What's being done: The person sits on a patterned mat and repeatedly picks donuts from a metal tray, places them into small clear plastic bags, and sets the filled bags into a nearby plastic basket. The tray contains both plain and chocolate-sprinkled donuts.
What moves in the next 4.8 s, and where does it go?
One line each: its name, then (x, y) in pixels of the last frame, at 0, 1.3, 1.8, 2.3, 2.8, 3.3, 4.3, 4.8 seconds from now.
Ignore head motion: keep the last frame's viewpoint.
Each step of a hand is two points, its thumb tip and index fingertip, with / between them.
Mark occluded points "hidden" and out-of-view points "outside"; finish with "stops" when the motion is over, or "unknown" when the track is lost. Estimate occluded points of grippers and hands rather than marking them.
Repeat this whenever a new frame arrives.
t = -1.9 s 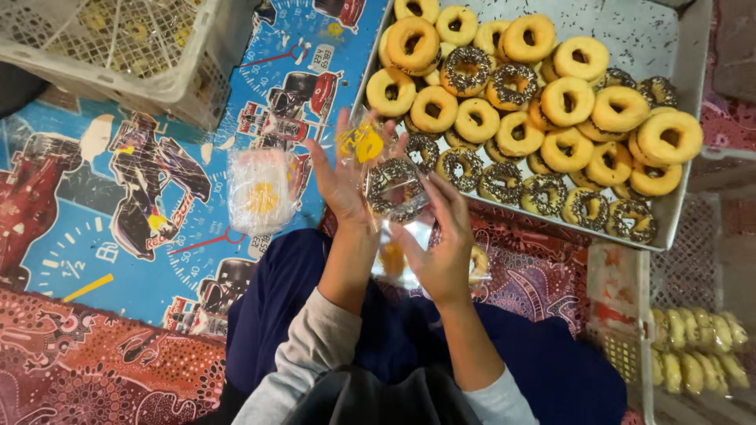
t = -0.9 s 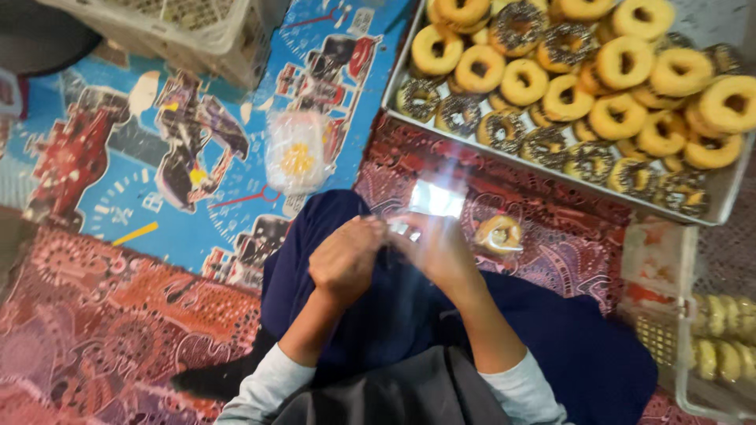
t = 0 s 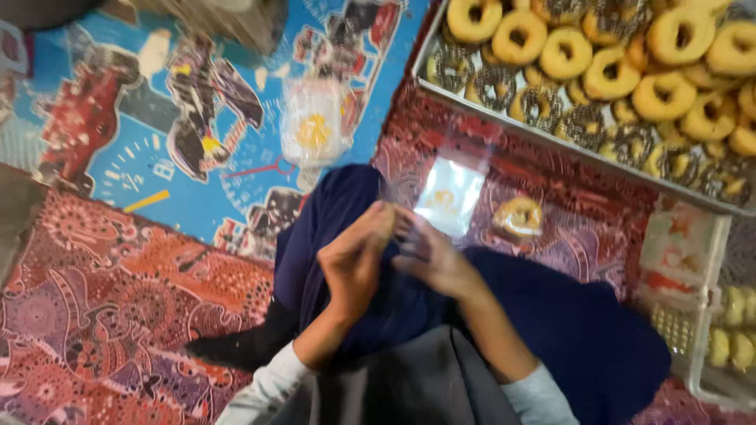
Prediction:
bagged sprinkled donut: (387, 230) (370, 228) (530, 212) outside (728, 247) hidden hidden hidden
bagged donut: (519, 217) (519, 217) (539, 216) outside (732, 250) hidden hidden hidden
clear plastic bag with yellow logo: hidden hidden hidden hidden (449, 191) (504, 181) (526, 136) (485, 51)
left hand: (369, 230)/(367, 213) (348, 230)/(347, 241) (532, 201)/(502, 196) (519, 188)/(519, 158) (453, 173)/(457, 165) (524, 187)/(528, 158) (547, 157)/(550, 145) (474, 111)/(435, 47)
right hand: (401, 242)/(399, 210) (395, 233)/(394, 239) (542, 204)/(579, 201) outside (732, 253)/outside (516, 172)/(516, 163) (558, 158)/(568, 113) (491, 96)/(501, 56)

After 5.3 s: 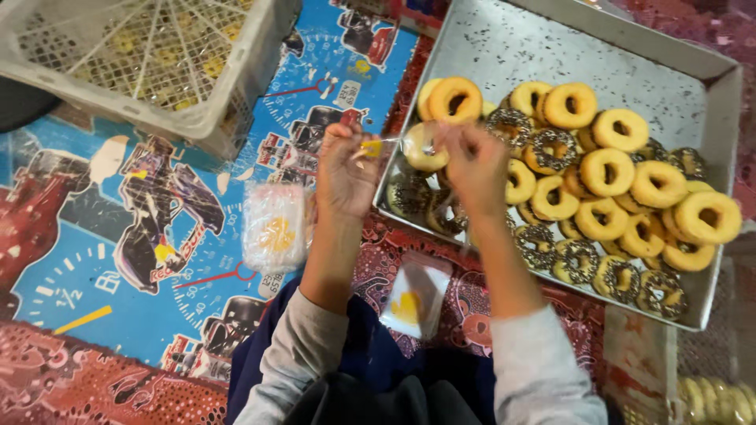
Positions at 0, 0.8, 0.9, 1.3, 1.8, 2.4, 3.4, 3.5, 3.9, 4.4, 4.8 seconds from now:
yellow donut with sprinkled side: (455, 103) (408, 212) (408, 214) (430, 227) (341, 347) (347, 336) (350, 313) (366, 300) (459, 279) stops
clear plastic bag with yellow logo: (380, 151) (391, 189) (393, 193) (429, 226) (343, 336) (354, 327) (350, 315) (366, 303) (459, 279) stops
clear plastic bag with yellow logo: hidden hidden hidden hidden hidden hidden hidden hidden (416, 288) (445, 270) (458, 278)
left hand: (355, 132)/(344, 127) (324, 160)/(361, 125) (327, 167)/(380, 135) (448, 296)/(439, 266) (323, 332)/(328, 330) (337, 332)/(342, 321) (324, 319)/(320, 331) (349, 315)/(341, 323) (426, 260)/(427, 248) (451, 276)/(454, 255) (452, 319)/(452, 306)
right hand: (428, 135)/(428, 136) (396, 241)/(435, 199) (404, 243)/(436, 202) (427, 262)/(465, 225) (358, 343)/(368, 333) (384, 296)/(386, 279) (380, 316)/(377, 321) (396, 306)/(390, 306) (485, 289)/(487, 287) (451, 275)/(453, 259) (445, 314)/(461, 281)

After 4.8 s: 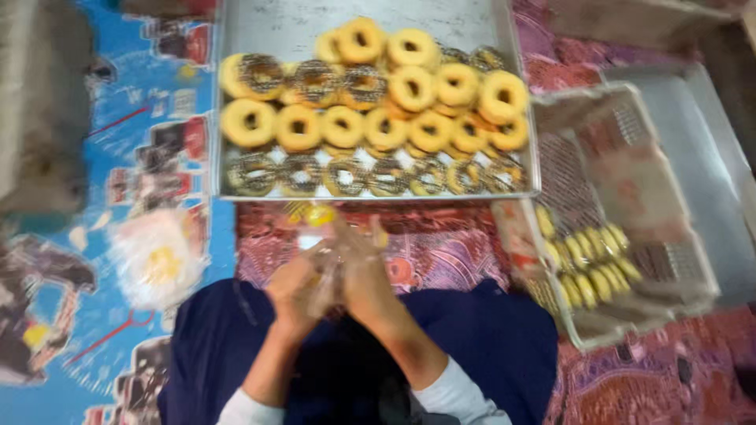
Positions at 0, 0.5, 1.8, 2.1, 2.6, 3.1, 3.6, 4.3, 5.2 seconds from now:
chocolate-sprinkled donut: (259, 76) (259, 76) (222, 263) (214, 319) (217, 378) (202, 373) (240, 352) (381, 246) (382, 240)
clear plastic bag with yellow logo: (321, 230) (203, 215) (201, 273) (208, 323) (214, 371) (218, 358) (239, 347) (381, 246) (382, 240)
clear plastic bag with yellow logo: hidden hidden hidden hidden hidden hidden hidden (327, 273) (316, 233)
left hand: (336, 269)/(330, 257) (151, 198)/(165, 196) (276, 289)/(267, 284) (252, 352)/(245, 337) (211, 350)/(213, 341) (196, 360)/(196, 345) (210, 348)/(214, 344) (317, 261)/(314, 238) (333, 248)/(330, 239)
right hand: (319, 265)/(321, 230) (247, 125)/(279, 83) (247, 273)/(231, 240) (258, 321)/(242, 288) (215, 371)/(210, 359) (269, 341)/(262, 308) (263, 321)/(255, 322) (385, 235)/(393, 225) (313, 248)/(313, 218)

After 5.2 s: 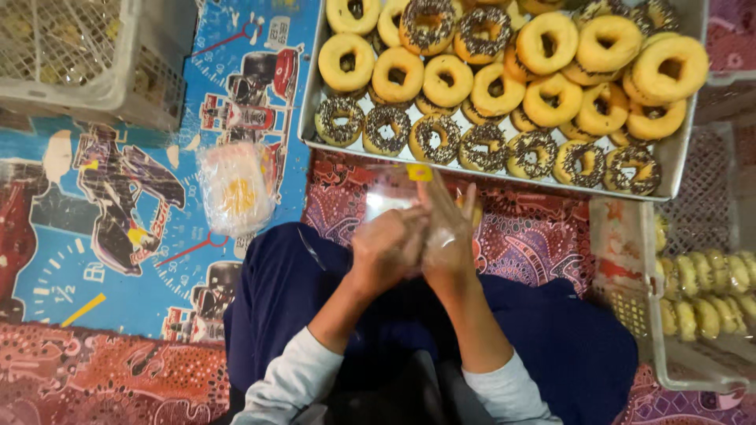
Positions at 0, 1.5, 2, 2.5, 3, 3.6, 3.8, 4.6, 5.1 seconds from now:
chocolate-sprinkled donut: (428, 24) (340, 177) (344, 186) (348, 192) (293, 310) (290, 306) (286, 309) (297, 279) (301, 280)
clear plastic bag with yellow logo: (413, 201) (319, 155) (327, 174) (333, 186) (294, 297) (291, 301) (291, 303) (298, 275) (301, 274)
left hand: (425, 220)/(427, 210) (274, 140)/(306, 103) (306, 176)/(362, 140) (373, 234)/(362, 232) (272, 286)/(286, 284) (292, 289)/(294, 274) (257, 291)/(268, 277) (260, 284)/(270, 287) (285, 279)/(282, 280)
right hand: (409, 217)/(416, 184) (340, 210)/(359, 159) (343, 205)/(345, 160) (352, 210)/(361, 166) (298, 298)/(304, 291) (302, 277)/(285, 257) (350, 247)/(345, 236) (322, 263)/(322, 267) (325, 255)/(324, 259)

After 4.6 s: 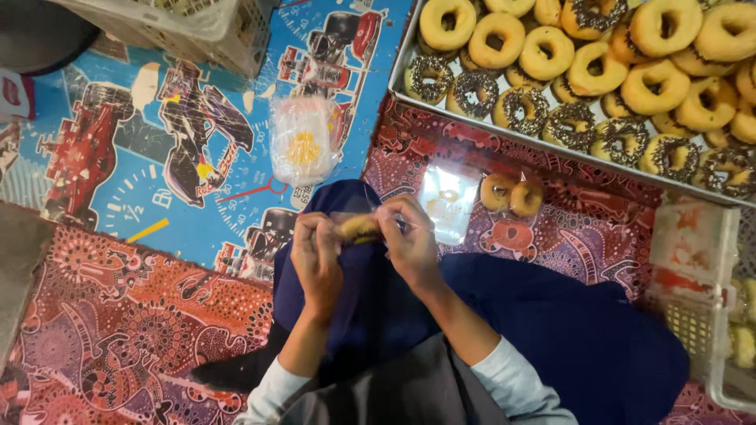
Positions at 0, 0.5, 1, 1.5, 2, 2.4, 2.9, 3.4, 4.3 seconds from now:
yellow donut with sprinkled side: (496, 192) (496, 192) (496, 192) (496, 192) (509, 192) (533, 198) outside hidden hidden
clear plastic bag with yellow logo: (496, 192) (496, 192) (496, 192) (496, 192) (509, 192) (533, 198) outside hidden hidden
chocolate-sprinkled donut: (526, 198) (526, 198) (526, 198) (526, 198) (520, 193) (546, 195) outside hidden hidden
clear plastic bag with yellow logo: (526, 198) (526, 198) (526, 198) (526, 198) (520, 193) (546, 195) outside hidden hidden
chocolate-sprinkled donut: (359, 228) (359, 231) (398, 219) (466, 218) (503, 192) (525, 203) outside hidden hidden
clear plastic bag with yellow logo: (359, 226) (360, 226) (398, 219) (466, 218) (503, 192) (525, 203) outside hidden hidden
clear plastic bag with yellow logo: hidden hidden hidden hidden hidden hidden hidden (434, 197) (499, 182)
left hand: (323, 227)/(330, 232) (344, 228)/(341, 228) (351, 218)/(344, 209) (462, 224)/(446, 183) (487, 176)/(480, 191) (531, 194)/(526, 181) (558, 211)/(548, 191) (435, 186)/(432, 180) (519, 191)/(497, 142)
right hand: (383, 218)/(381, 223) (385, 212)/(382, 217) (420, 222)/(419, 225) (496, 223)/(501, 207) (535, 187)/(528, 191) (588, 193)/(602, 186) outside (705, 220)/(706, 220) (521, 183)/(518, 178)

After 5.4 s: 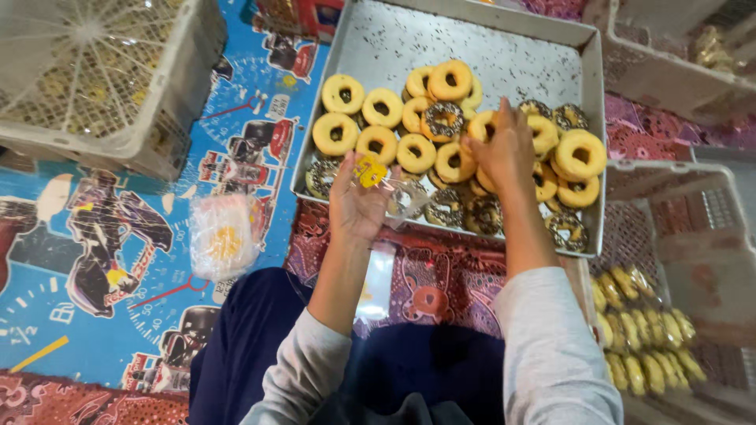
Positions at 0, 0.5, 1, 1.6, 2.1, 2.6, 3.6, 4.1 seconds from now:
yellow donut with sprinkled side: (487, 130) (405, 216) (382, 259) (294, 333) (297, 361) (298, 355) (402, 295) (432, 284)
clear plastic bag with yellow logo: (384, 183) (392, 200) (378, 259) (287, 338) (285, 376) (290, 355) (401, 295) (432, 284)
clear plastic bag with yellow logo: (373, 283) (373, 283) (373, 283) (373, 283) (373, 283) (373, 283) (360, 278) (368, 267)
left hand: (348, 161)/(355, 160) (328, 169)/(364, 156) (404, 328)/(394, 274) (281, 307)/(288, 302) (294, 343)/(301, 330) (261, 353)/(243, 332) (364, 284)/(361, 271) (372, 263)/(378, 255)
right hand: (467, 135)/(506, 95) (405, 246)/(424, 213) (395, 274)/(403, 232) (288, 342)/(306, 345) (299, 346)/(286, 321) (302, 345)/(302, 317) (408, 281)/(407, 276) (392, 250)/(392, 246)

